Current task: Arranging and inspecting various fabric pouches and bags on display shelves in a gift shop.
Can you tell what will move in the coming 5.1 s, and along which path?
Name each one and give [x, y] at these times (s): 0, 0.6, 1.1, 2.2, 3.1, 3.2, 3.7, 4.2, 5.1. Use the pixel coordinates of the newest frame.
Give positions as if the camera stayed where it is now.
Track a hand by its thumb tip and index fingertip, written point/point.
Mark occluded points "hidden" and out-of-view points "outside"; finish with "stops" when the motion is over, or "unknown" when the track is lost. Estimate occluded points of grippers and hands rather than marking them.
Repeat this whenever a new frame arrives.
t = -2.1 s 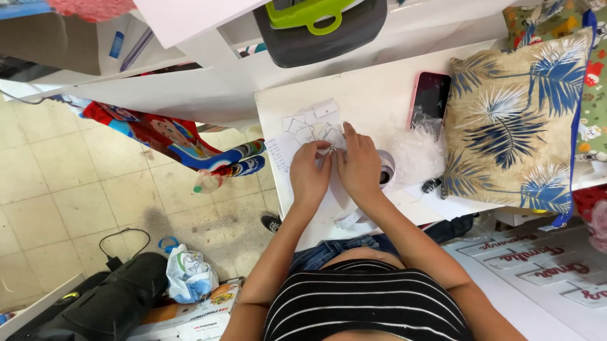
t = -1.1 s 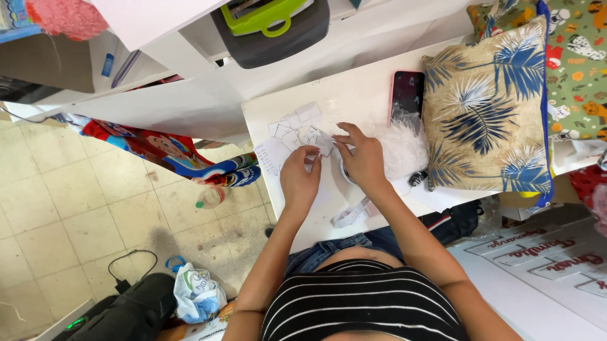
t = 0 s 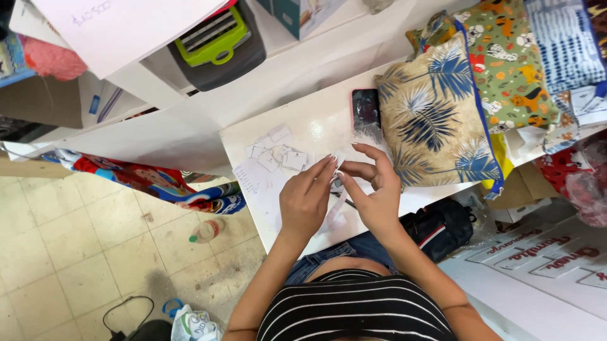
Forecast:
white paper price tag: [337, 161] [429, 186] [519, 203] [543, 188] [391, 178] [385, 176] [352, 165] hidden hidden
bundle of clear plastic tag fasteners: [360, 147] [360, 147] [360, 147] [360, 147] [360, 147] [360, 147] [360, 147] [363, 153] [370, 140]
left hand: [330, 176]/[337, 160] [414, 184]/[421, 183] [511, 198]/[508, 204] [536, 185]/[532, 190] [389, 180]/[388, 177] [382, 179]/[380, 171] [358, 164]/[353, 164] [357, 171]/[358, 170] [376, 167]/[378, 167]
right hand: [340, 176]/[354, 146] [450, 194]/[449, 188] [533, 210]/[523, 208] [539, 189]/[571, 168] [424, 175]/[435, 152] [415, 165]/[428, 143] [370, 157]/[348, 134] [370, 153]/[366, 153] [384, 137]/[377, 136]

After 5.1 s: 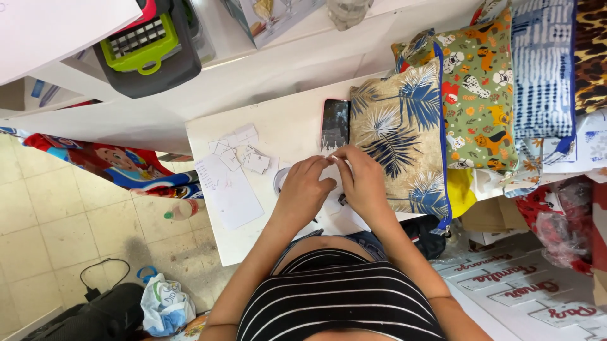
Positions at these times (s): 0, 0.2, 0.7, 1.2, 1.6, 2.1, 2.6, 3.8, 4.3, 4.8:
white paper price tag: hidden hidden hidden hidden hidden [345, 190] [397, 217] hidden hidden hidden
left hand: [331, 185]/[334, 185] [330, 185]/[332, 186] [332, 191]/[336, 191] [327, 189]/[333, 190] [324, 184]/[329, 182] [337, 191]/[345, 186] [389, 217]/[405, 208] [424, 210]/[419, 210] [456, 242]/[458, 242] [448, 229]/[462, 225]
right hand: [338, 158]/[332, 156] [345, 154]/[342, 154] [336, 161]/[337, 162] [359, 150]/[356, 153] [350, 159]/[341, 157] [357, 199]/[362, 190] [402, 219]/[423, 220] [432, 243]/[432, 240] [444, 248]/[440, 248] [468, 237]/[463, 237]

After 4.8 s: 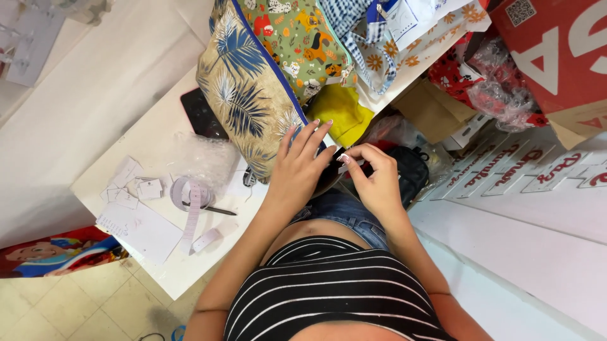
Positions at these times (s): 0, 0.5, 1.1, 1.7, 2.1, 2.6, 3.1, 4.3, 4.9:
left hand: [327, 158]/[332, 147] [327, 157]/[320, 155] [309, 153]/[313, 151] [314, 158]/[318, 155] [312, 156]/[318, 156] [308, 150]/[308, 147] [306, 148]/[308, 142] [306, 150]/[312, 144] [315, 161]/[311, 153]
right hand: [346, 156]/[342, 158] [338, 152]/[332, 158] [319, 163]/[316, 171] [324, 163]/[319, 169] [321, 161]/[316, 164] [321, 157]/[311, 155] [319, 156]/[322, 150] [318, 158]/[324, 143] [317, 159]/[315, 155]

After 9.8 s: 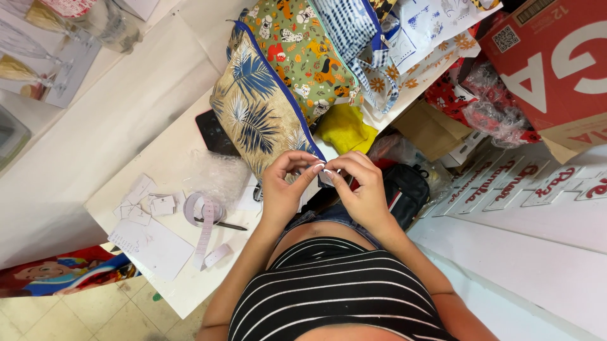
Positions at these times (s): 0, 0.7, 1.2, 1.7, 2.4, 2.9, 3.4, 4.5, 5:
white paper price tag: [326, 178] [328, 178] [327, 178] [328, 178] [327, 178] [323, 179] [326, 179] [335, 168] [337, 166]
left hand: [323, 166]/[316, 157] [322, 167]/[320, 160] [323, 167]/[307, 152] [327, 169]/[302, 153] [327, 166]/[308, 158] [322, 163]/[308, 161] [325, 163]/[312, 159] stops
right hand: [327, 169]/[324, 169] [329, 168]/[326, 170] [327, 167]/[325, 170] [331, 166]/[326, 169] [328, 166]/[325, 169] [321, 172]/[321, 168] [327, 167]/[324, 165] [329, 166]/[326, 162] [334, 164]/[331, 157]

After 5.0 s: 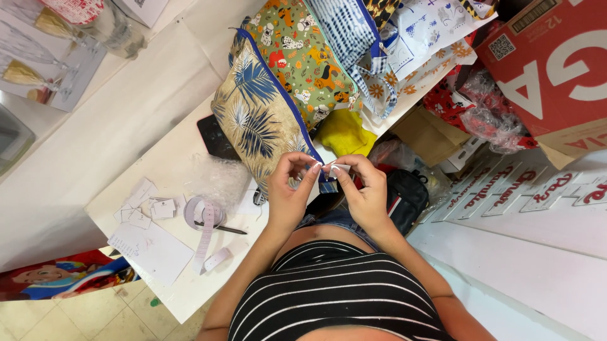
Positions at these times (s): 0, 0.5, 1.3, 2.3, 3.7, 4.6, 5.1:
white paper price tag: [338, 170] [339, 175] [336, 174] [332, 170] hidden outside outside
beige palm-leaf pouch with blue zipper: [258, 114] [258, 114] [258, 114] [258, 114] [235, 113] outside outside
left hand: [321, 164]/[312, 159] [321, 165]/[314, 160] [325, 168]/[315, 161] [309, 160]/[306, 161] [239, 181]/[236, 146] outside outside
right hand: [335, 168]/[331, 161] [321, 176]/[326, 164] [332, 168]/[330, 171] [327, 172]/[326, 162] [295, 174]/[291, 146] outside outside

